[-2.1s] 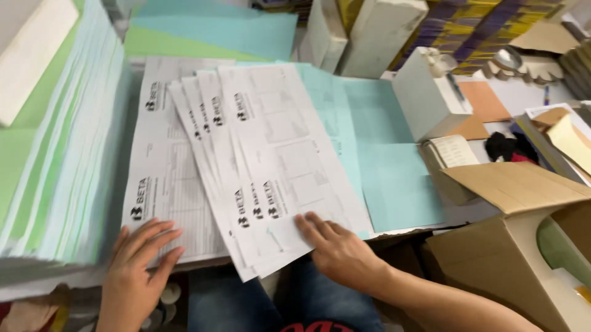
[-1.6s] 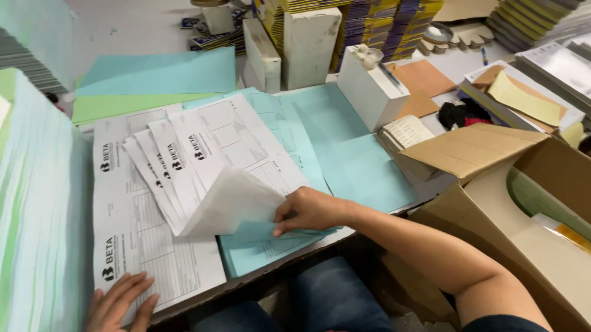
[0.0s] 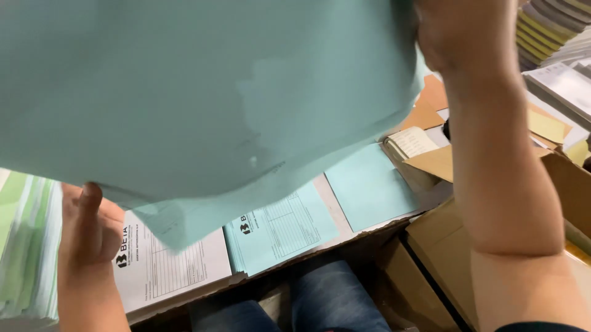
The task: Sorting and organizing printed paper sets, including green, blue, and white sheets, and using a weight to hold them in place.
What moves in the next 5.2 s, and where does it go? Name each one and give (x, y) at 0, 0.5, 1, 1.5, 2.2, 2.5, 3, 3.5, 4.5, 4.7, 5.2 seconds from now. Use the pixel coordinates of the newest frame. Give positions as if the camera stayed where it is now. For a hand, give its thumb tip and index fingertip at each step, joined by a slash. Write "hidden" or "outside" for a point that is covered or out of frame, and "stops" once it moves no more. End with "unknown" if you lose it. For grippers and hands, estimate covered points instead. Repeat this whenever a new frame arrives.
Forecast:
sheaf of white and blue printed forms: (212, 106) (221, 121) (229, 149) (227, 166) (245, 154) (270, 113) (294, 51) (275, 41) (299, 57) (288, 61) (283, 68)
left hand: (94, 189)/(73, 149) (117, 203)/(73, 170) (152, 203)/(126, 191) (136, 214)/(93, 189) (117, 145)/(115, 137) (202, 66)/(187, 19) (226, 15)/outside (237, 74)/(213, 37) (247, 114)/(227, 93) (245, 119)/(228, 104) (251, 138)/(238, 116)
right hand: (437, 1)/(429, 10) (364, 140)/(374, 122) (336, 169)/(341, 159) (342, 174)/(347, 158) (329, 159)/(371, 104) (311, 77)/(313, 60) (346, 2)/outside (309, 60)/(322, 37) (340, 96)/(351, 73) (331, 100)/(341, 84) (319, 121)/(321, 109)

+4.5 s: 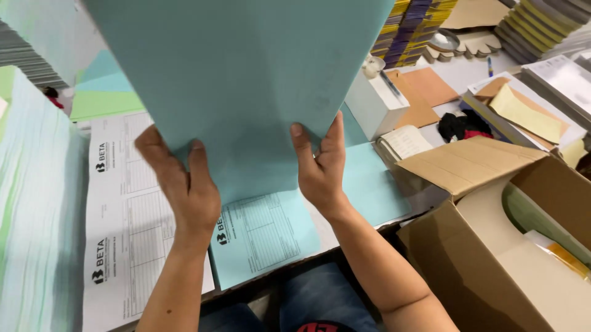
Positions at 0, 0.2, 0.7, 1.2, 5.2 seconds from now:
sheaf of white and blue printed forms: (249, 88) (239, 92) (238, 96) (259, 122) (366, 165)
left hand: (200, 151)/(174, 132) (198, 157)/(177, 143) (209, 173)/(192, 152) (223, 169)/(207, 146) unknown
right hand: (297, 128)/(309, 102) (290, 133)/(299, 113) (282, 150)/(285, 136) (306, 154)/(316, 134) (367, 79)/(281, 73)

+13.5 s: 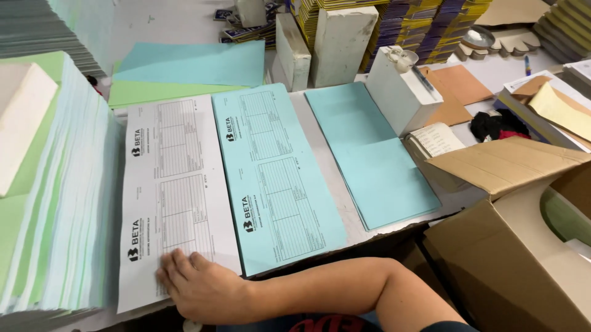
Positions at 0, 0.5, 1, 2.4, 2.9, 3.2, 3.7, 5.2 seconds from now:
sheaf of white and blue printed forms: (175, 194) (183, 175) (182, 184) (281, 143) (185, 165) (182, 182) (270, 155) (291, 164)
right hand: (179, 314)/(164, 267) (190, 276)/(192, 266) (187, 261)/(193, 252) (329, 152)/(315, 108) (200, 271)/(209, 249) (211, 241)/(206, 235) (307, 250)/(314, 235) (338, 222)/(346, 220)

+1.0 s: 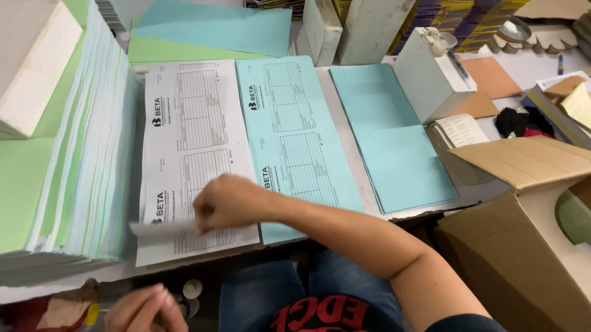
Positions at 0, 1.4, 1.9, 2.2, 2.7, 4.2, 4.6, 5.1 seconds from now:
sheaf of white and blue printed forms: (196, 152) (302, 119) (202, 132) (197, 150) (287, 131) (304, 143) (312, 123) (183, 132)
left hand: (171, 289)/(157, 285) (193, 252)/(191, 247) (200, 243)/(184, 238) (209, 244)/(177, 230) (194, 253)/(190, 245) (189, 240)/(184, 236) (186, 240)/(182, 235) (193, 241)/(187, 237)
right hand: (197, 231)/(204, 222) (355, 131)/(348, 82) (212, 241)/(221, 221) (224, 213)/(219, 206) (317, 230)/(326, 216) (348, 206)/(356, 204) (365, 134)/(363, 96) (217, 232)/(216, 205)

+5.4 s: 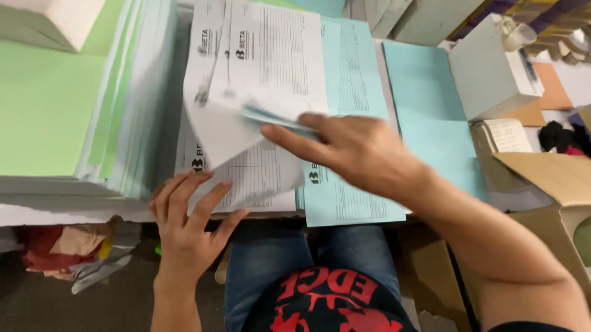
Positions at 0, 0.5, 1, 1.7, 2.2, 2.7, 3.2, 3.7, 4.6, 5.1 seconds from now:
sheaf of white and blue printed forms: (263, 88) (355, 125) (422, 64) (284, 79) (360, 115) (364, 122) (314, 76) (301, 117) (372, 104) (276, 80)
left hand: (244, 211)/(227, 185) (225, 219)/(227, 206) (224, 225)/(228, 211) (246, 216)/(233, 188) (233, 213)/(233, 203) (242, 209)/(228, 206) (241, 201)/(235, 200) (250, 227)/(245, 206) (237, 216)/(230, 209) (248, 202)/(243, 197)
right hand: (316, 146)/(282, 149) (379, 227)/(381, 216) (465, 91)/(448, 58) (344, 162)/(323, 154) (378, 217)/(382, 214) (406, 168)/(412, 144) (310, 179)/(315, 149) (347, 193)/(344, 171) (419, 138)/(431, 109) (290, 202)/(295, 179)

